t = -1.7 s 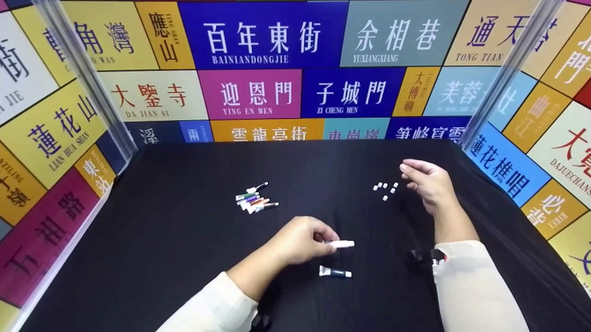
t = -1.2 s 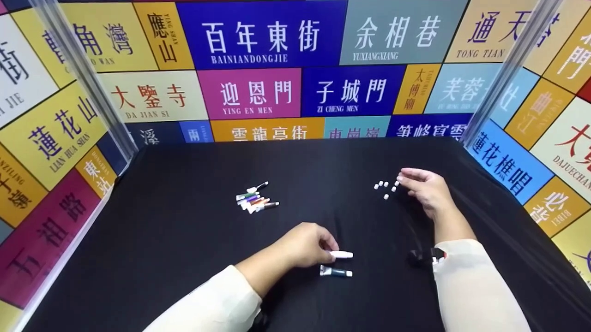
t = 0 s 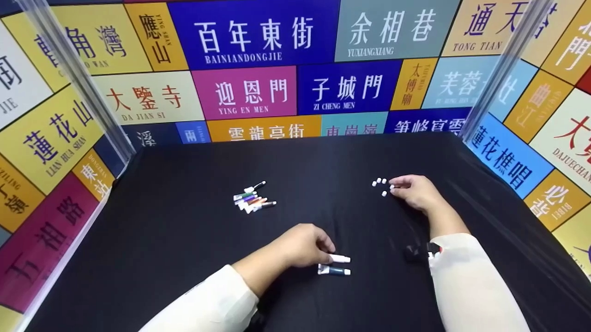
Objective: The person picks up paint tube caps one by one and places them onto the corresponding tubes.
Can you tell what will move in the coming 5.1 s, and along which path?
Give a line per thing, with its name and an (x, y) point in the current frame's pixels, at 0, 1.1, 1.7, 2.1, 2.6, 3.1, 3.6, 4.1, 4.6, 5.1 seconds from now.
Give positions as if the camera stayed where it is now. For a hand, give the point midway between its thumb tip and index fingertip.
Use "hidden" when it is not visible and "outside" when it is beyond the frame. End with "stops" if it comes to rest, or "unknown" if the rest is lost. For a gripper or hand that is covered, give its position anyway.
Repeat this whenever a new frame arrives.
brown paint tube: (264, 205) (264, 205) (264, 205) (266, 205) (267, 206) (273, 211) (279, 215) (281, 210) (296, 198) (312, 184)
small white tube cap: (392, 187) (395, 172) (390, 163) (388, 162) (388, 162) (388, 163) (388, 162) (387, 161) (383, 156) (381, 156)
left hand: (337, 254) (300, 208) (274, 195) (271, 202) (271, 204) (275, 209) (283, 213) (286, 209) (302, 198) (317, 184)
right hand: (395, 185) (397, 167) (393, 159) (392, 157) (391, 158) (391, 158) (390, 158) (391, 157) (386, 153) (386, 152)

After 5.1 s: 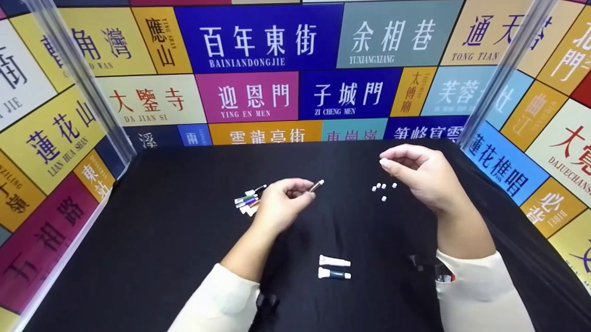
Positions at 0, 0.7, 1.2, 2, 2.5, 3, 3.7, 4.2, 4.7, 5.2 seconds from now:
brown paint tube: (314, 187) (327, 189) (334, 195) (340, 198) (341, 199) (342, 200) (342, 204) (343, 200) stops
small white tube cap: (382, 161) (376, 171) (365, 187) (356, 192) stops
left hand: (319, 188) (332, 188) (340, 194) (347, 197) stops
right hand: (387, 157) (383, 168) (372, 185) (364, 189) (362, 191) (363, 192) (363, 195) (364, 188) (362, 193) (367, 189)

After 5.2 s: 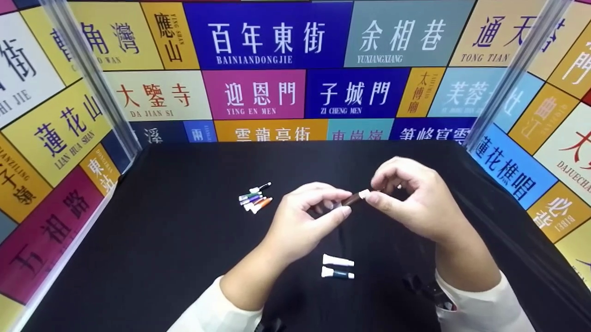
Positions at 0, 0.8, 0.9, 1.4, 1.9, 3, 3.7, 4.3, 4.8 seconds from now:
brown paint tube: (350, 199) (347, 198) (348, 198) (347, 201) (344, 198) (341, 215) (340, 234) (339, 241) (338, 245)
small white tube cap: (364, 194) (361, 193) (361, 192) hidden hidden hidden (351, 235) (349, 242) (348, 245)
left hand: (355, 200) (353, 197) (354, 197) (354, 199) (349, 197) (345, 213) (343, 230) (342, 239) (341, 241)
right hand: (375, 189) (366, 190) (366, 190) (363, 192) (361, 190) (359, 213) (366, 197) (384, 169) (398, 167)

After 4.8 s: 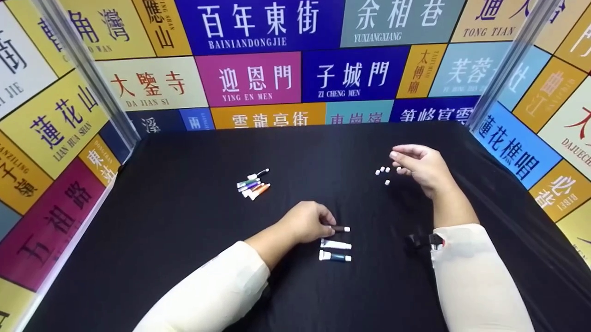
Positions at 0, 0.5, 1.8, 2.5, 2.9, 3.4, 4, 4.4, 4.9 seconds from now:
orange paint tube: (260, 190) (260, 190) (260, 190) (263, 188) (264, 189) (265, 189) (268, 182) (275, 182) (286, 181)
small white tube cap: (387, 183) (387, 183) (387, 183) (387, 184) (387, 182) (388, 182) (389, 172) (386, 164) (382, 156)
left hand: (339, 225) (339, 225) (269, 172) (271, 184) (271, 184) (273, 184) (275, 179) (283, 179) (294, 178)
right hand: (396, 149) (396, 158) (390, 179) (390, 180) (389, 179) (390, 178) (391, 168) (387, 160) (385, 153)

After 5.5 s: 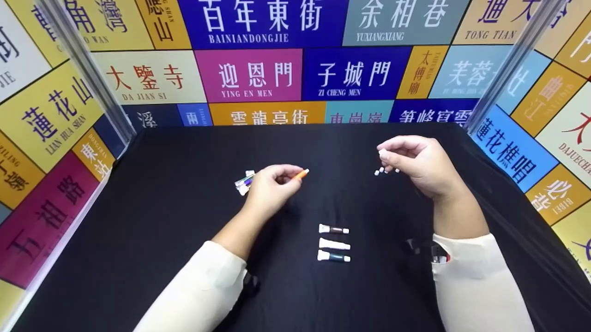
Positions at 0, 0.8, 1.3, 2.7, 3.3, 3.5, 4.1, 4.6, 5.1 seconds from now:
orange paint tube: (299, 176) (317, 176) (326, 182) (336, 190) stops
small white tube cap: (382, 153) (378, 156) (371, 165) (350, 185) stops
left hand: (307, 173) (326, 171) (336, 178) (345, 186) stops
right hand: (385, 150) (383, 155) (376, 165) (354, 183) (354, 186) (354, 182) (357, 183) (354, 185) (357, 179)

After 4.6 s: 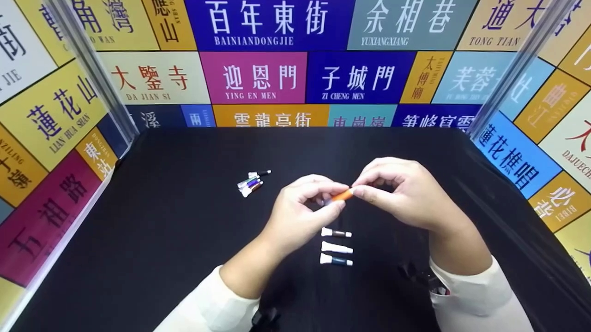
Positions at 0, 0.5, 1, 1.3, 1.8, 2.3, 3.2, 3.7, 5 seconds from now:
orange paint tube: (342, 196) (340, 194) (340, 194) (341, 195) (340, 196) (342, 187) (342, 200) (339, 213) (337, 221)
small white tube cap: (353, 188) (353, 188) (353, 188) hidden hidden hidden (354, 197) (351, 213) (348, 222)
left hand: (351, 193) (350, 191) (349, 191) (350, 192) (351, 192) (345, 187) (346, 199) (343, 211) (340, 218)
right hand: (359, 188) (362, 182) (359, 189) (358, 188) (356, 187) (358, 180) (394, 139) (402, 146) (403, 169)

